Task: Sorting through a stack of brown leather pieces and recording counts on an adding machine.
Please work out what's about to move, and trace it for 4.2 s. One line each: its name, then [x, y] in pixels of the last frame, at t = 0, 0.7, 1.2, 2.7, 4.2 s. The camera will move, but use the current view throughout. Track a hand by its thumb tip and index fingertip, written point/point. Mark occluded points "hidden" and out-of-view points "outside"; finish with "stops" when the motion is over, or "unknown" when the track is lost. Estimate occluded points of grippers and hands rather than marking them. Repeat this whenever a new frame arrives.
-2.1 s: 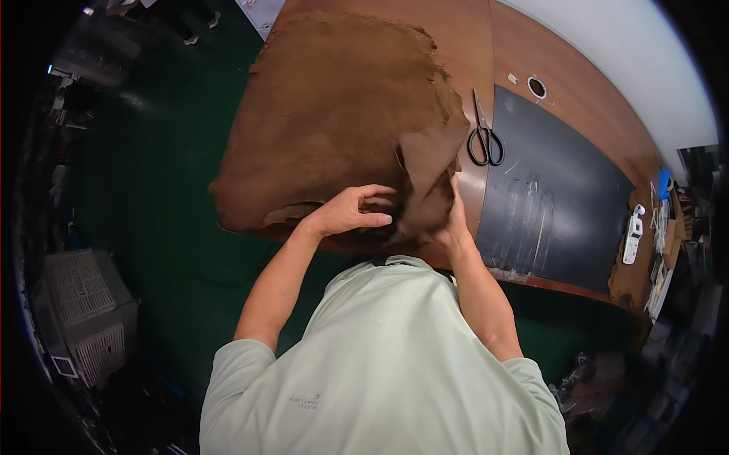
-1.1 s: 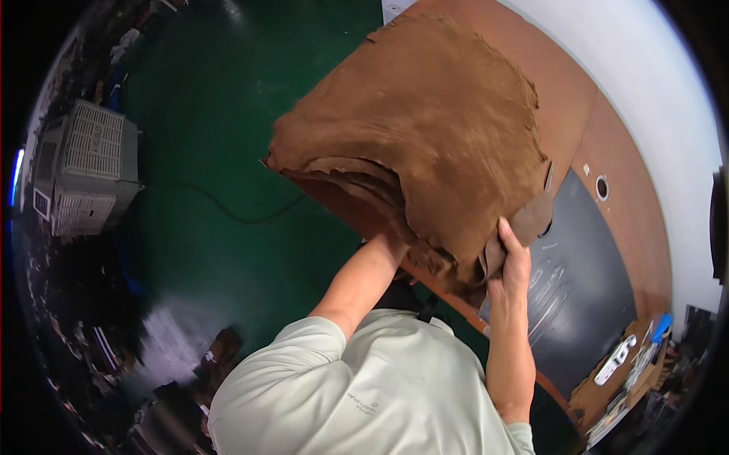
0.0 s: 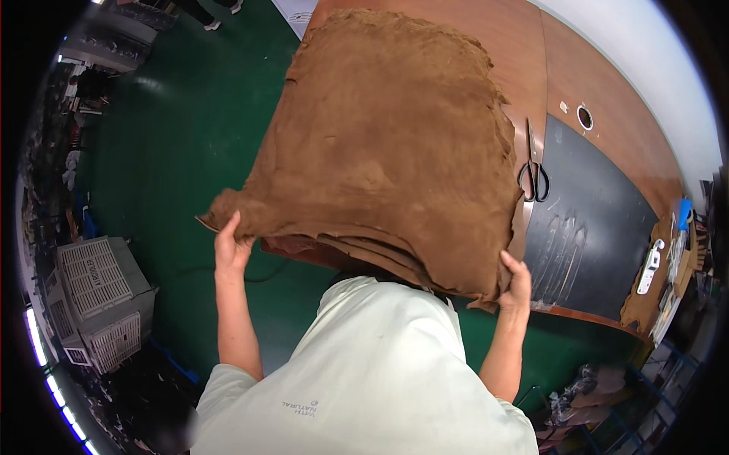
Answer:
stack of brown leather hides: [382, 159] [389, 129] [386, 119] [386, 104] [635, 257]
left hand: [236, 212]/[237, 202] [382, 202]/[400, 173] [370, 168]/[385, 145] [305, 157]/[318, 134] [646, 196]/[654, 206]
right hand: [504, 252]/[500, 243] [437, 207]/[436, 170] [510, 202]/[513, 187] [467, 178]/[467, 152] [611, 323]/[627, 318]

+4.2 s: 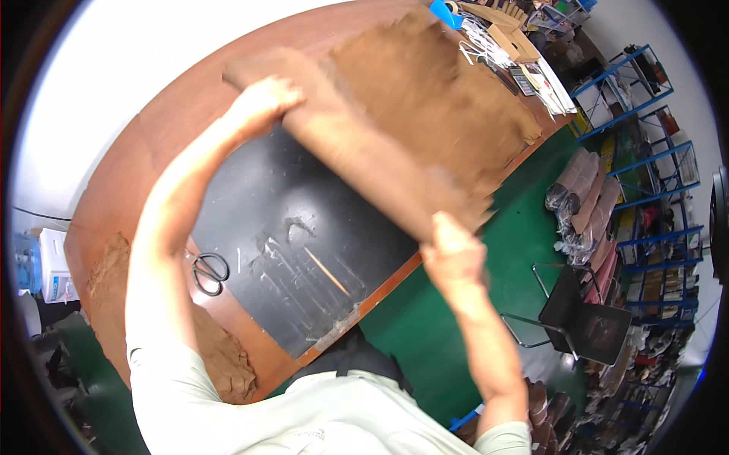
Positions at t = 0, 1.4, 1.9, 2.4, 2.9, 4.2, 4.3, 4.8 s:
stack of brown leather hides: [382, 142] [361, 184] stops
brown leather hide with dark patches: hidden [385, 165] [385, 163] [346, 172] [342, 200] [342, 196] [338, 201] [333, 189]
left hand: [277, 112]/[298, 99] [410, 253]/[395, 226] [414, 244]/[402, 223] [332, 192]/[301, 199] [292, 176]/[285, 178] [293, 179]/[288, 185] [280, 194]/[272, 199] [358, 221]/[337, 207]
right hand: [427, 246]/[437, 216] [434, 201]/[436, 183] [434, 181]/[435, 178] [357, 238]/[346, 227] [419, 249]/[408, 243] [437, 203]/[433, 203] [440, 203]/[436, 203] [449, 168]/[446, 165]

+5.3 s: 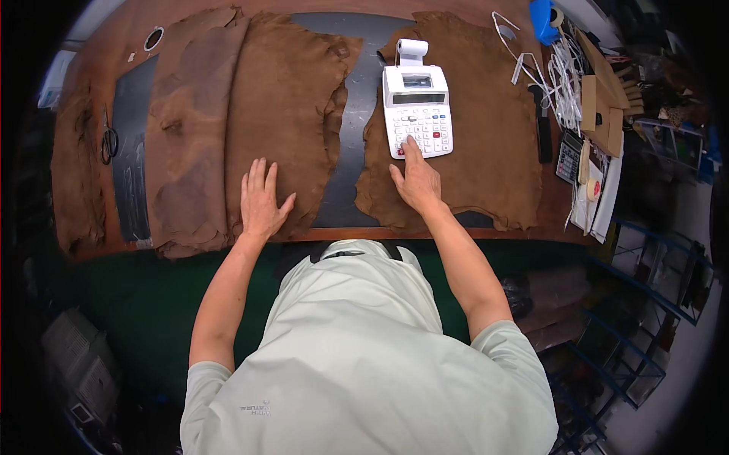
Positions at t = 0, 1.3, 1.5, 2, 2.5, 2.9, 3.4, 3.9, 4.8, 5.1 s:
brown leather hide with pale patch: [285, 119] [283, 114] [280, 111] [260, 105] [198, 130] [192, 123] [192, 123] [192, 123] hidden hidden
brown leather hide: hidden hidden hidden hidden [265, 125] [265, 125] [265, 125] [265, 125] [200, 126] [192, 132]
left hand: [290, 195]/[274, 163] [334, 168]/[327, 155] [335, 160]/[326, 157] [233, 140]/[232, 136] [167, 170]/[164, 171] [208, 163]/[193, 143] [245, 161]/[231, 145] [269, 167]/[261, 148] [190, 156]/[187, 160] [187, 161]/[185, 165]
right hand: [393, 167]/[405, 144] [406, 185]/[409, 171] [401, 189]/[402, 177] [400, 189]/[402, 182] [391, 186]/[394, 181] [399, 186]/[401, 180] [411, 169]/[418, 151] [419, 173]/[423, 158] [423, 172]/[427, 161] [410, 180]/[412, 170]

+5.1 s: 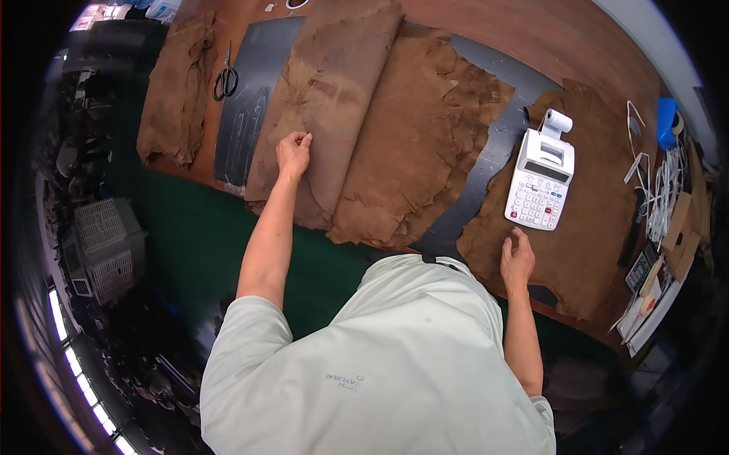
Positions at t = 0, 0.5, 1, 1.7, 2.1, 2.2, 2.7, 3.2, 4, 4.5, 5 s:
brown leather hide: [401, 136] [401, 136] [401, 136] [401, 136] [401, 136] [408, 127] [372, 134] [322, 114] [324, 118] [331, 105] [331, 105]
left hand: [309, 134]/[304, 137] [310, 134]/[306, 135] [325, 137]/[317, 125] [423, 203]/[421, 171] [421, 191]/[416, 176] [419, 189]/[412, 179] [339, 143]/[339, 144] [287, 143]/[284, 142] [285, 149]/[277, 144] [302, 135]/[291, 118] [332, 139]/[324, 118]
right hand: [509, 239]/[514, 230] [519, 240]/[523, 232] [520, 231]/[528, 218] [530, 232]/[536, 221] [517, 234]/[523, 223] [511, 237]/[516, 225] [502, 239]/[503, 229] [504, 238]/[506, 228] [512, 236]/[515, 225] [523, 236]/[529, 222] [515, 234]/[520, 220]

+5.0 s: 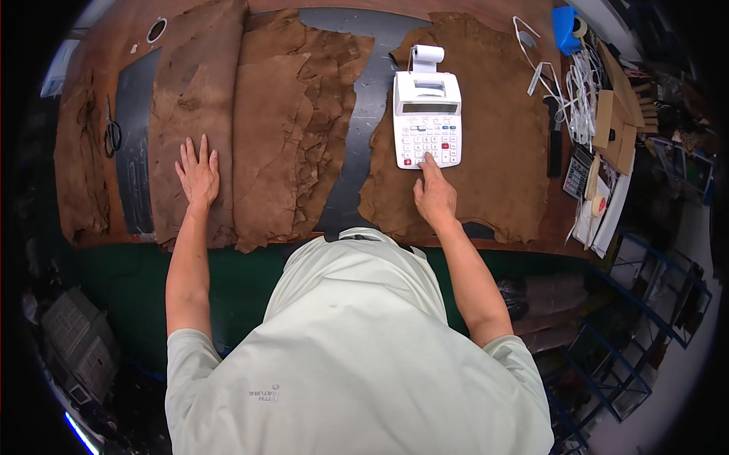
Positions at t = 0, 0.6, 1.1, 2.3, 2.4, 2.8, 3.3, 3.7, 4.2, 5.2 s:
brown leather hide: [267, 142] [265, 133] [205, 148] [207, 137] [207, 139] [197, 135] stops
left hand: [214, 154]/[201, 136] [280, 145]/[274, 136] [196, 142]/[191, 147] [200, 143]/[203, 130] [201, 142]/[203, 130] [210, 147]/[208, 134] [294, 169]/[285, 156] [295, 174]/[288, 160] [292, 167]/[287, 165] [295, 166]/[284, 157]
right hand: [421, 181]/[422, 165] [423, 181]/[425, 167] [418, 187]/[417, 174] [423, 189]/[422, 176] [424, 188]/[424, 176] [417, 189]/[420, 171] [420, 185]/[426, 166] [414, 177]/[418, 159] [437, 177]/[443, 163] [410, 189]/[412, 175]

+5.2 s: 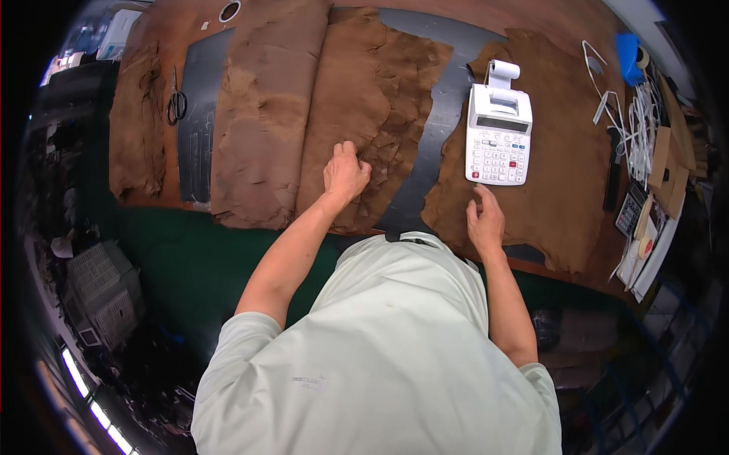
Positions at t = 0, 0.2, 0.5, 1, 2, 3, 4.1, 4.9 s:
brown leather hide: [344, 111] [345, 105] [277, 118] [282, 120] [269, 109] [269, 109] hidden hidden
brown leather hide: hidden hidden [345, 123] [345, 123] [345, 123] [345, 123] [277, 121] [276, 103]
left hand: [363, 162]/[353, 151] [339, 149]/[334, 148] [255, 142]/[257, 142] [256, 144]/[256, 144] [305, 139]/[290, 116] [362, 178]/[365, 150] [253, 159]/[253, 145] [317, 150]/[304, 125]
right hand: [473, 202]/[476, 188] [473, 202]/[476, 188] [470, 203]/[472, 188] [482, 203]/[484, 189] [486, 199]/[492, 181] [491, 192]/[495, 177] [487, 197]/[489, 184] [482, 197]/[487, 179]

